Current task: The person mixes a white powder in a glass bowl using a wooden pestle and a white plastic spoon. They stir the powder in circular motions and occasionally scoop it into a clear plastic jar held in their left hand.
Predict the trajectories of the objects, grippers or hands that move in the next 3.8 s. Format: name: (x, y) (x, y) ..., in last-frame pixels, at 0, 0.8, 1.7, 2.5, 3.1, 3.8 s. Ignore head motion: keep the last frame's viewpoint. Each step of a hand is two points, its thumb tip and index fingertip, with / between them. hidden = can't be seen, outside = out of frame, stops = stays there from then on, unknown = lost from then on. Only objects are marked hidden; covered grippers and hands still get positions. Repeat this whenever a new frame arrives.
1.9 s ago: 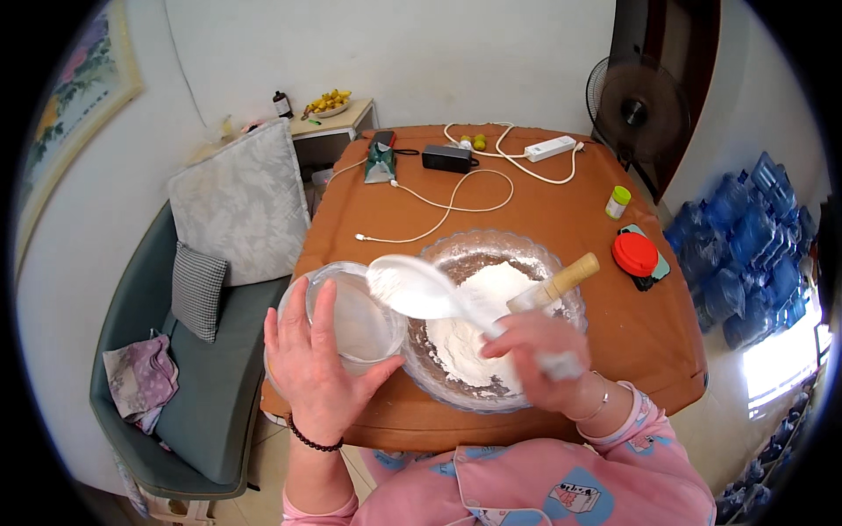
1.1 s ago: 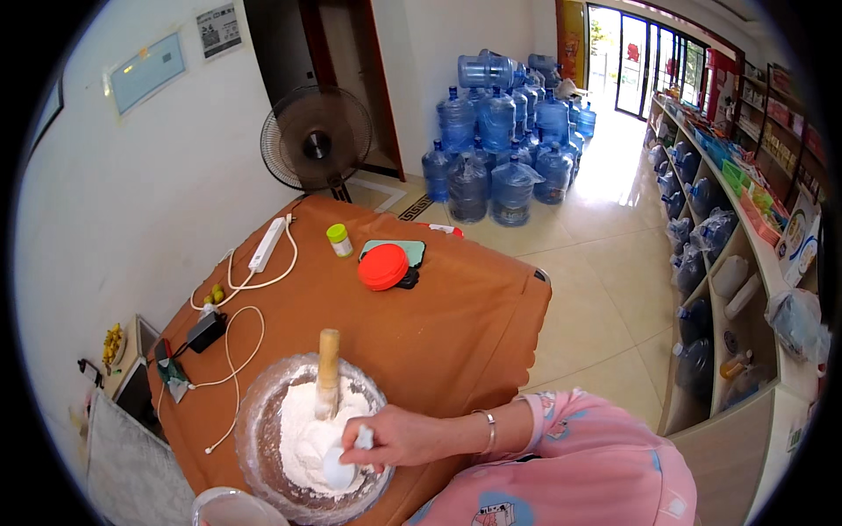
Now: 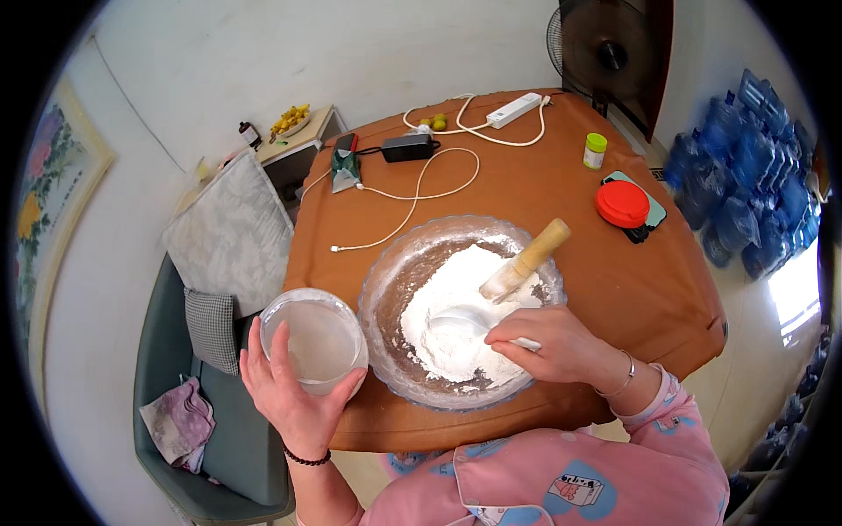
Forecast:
white plastic spoon: (479, 331) (496, 294) (457, 302) (387, 317) (447, 334) (480, 319)
right hand: (500, 346)/(496, 341) (542, 291)/(532, 288) (483, 323)/(479, 317) (443, 359)/(435, 341) (479, 355)/(472, 347) (501, 335)/(499, 329)

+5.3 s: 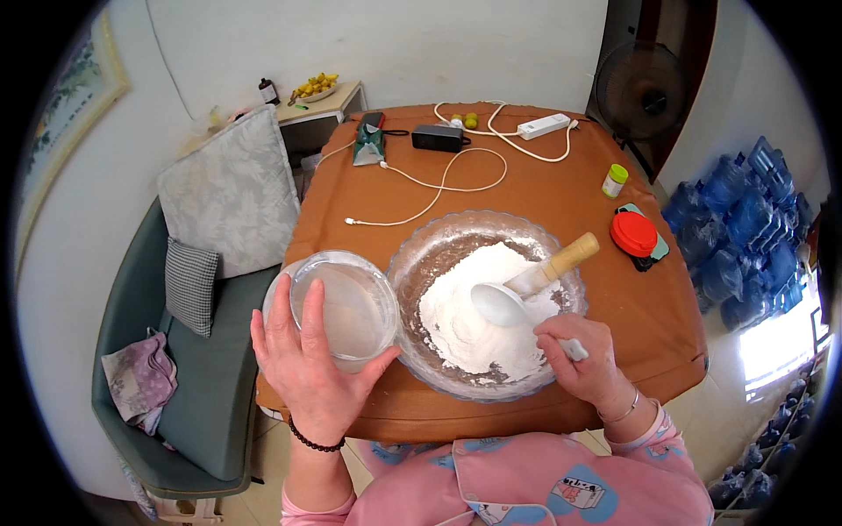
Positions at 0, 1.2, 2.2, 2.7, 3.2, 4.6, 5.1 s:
white plastic spoon: (522, 316) (453, 294) (527, 304) (513, 317) (506, 314) (485, 301) (509, 304)
right hand: (543, 341)/(541, 334) (493, 353)/(491, 343) (562, 289)/(551, 298) (533, 309)/(529, 312) (526, 304)/(521, 304) (514, 289)/(505, 294) (531, 293)/(527, 298)

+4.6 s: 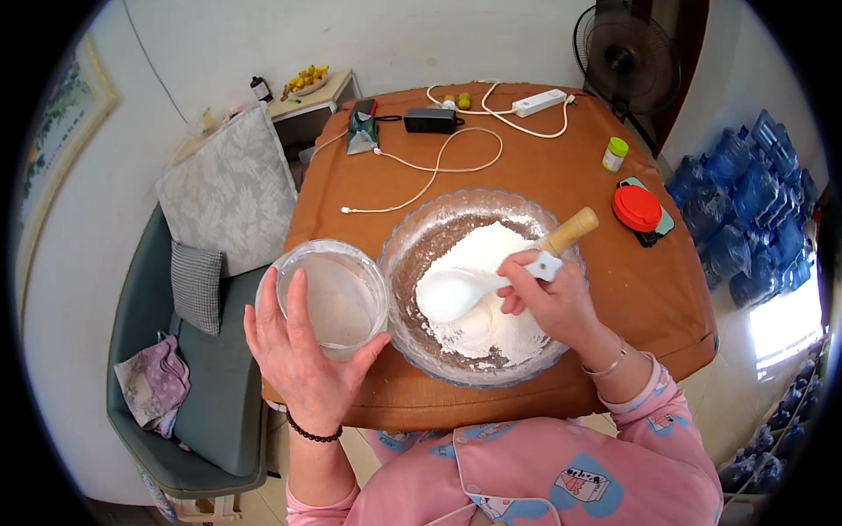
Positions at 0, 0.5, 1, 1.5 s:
white plastic spoon: (480, 284) (507, 286) (523, 310) (496, 248)
right hand: (510, 271)/(502, 276) (529, 274)/(526, 279) (546, 313)/(543, 312) (558, 257)/(541, 251)

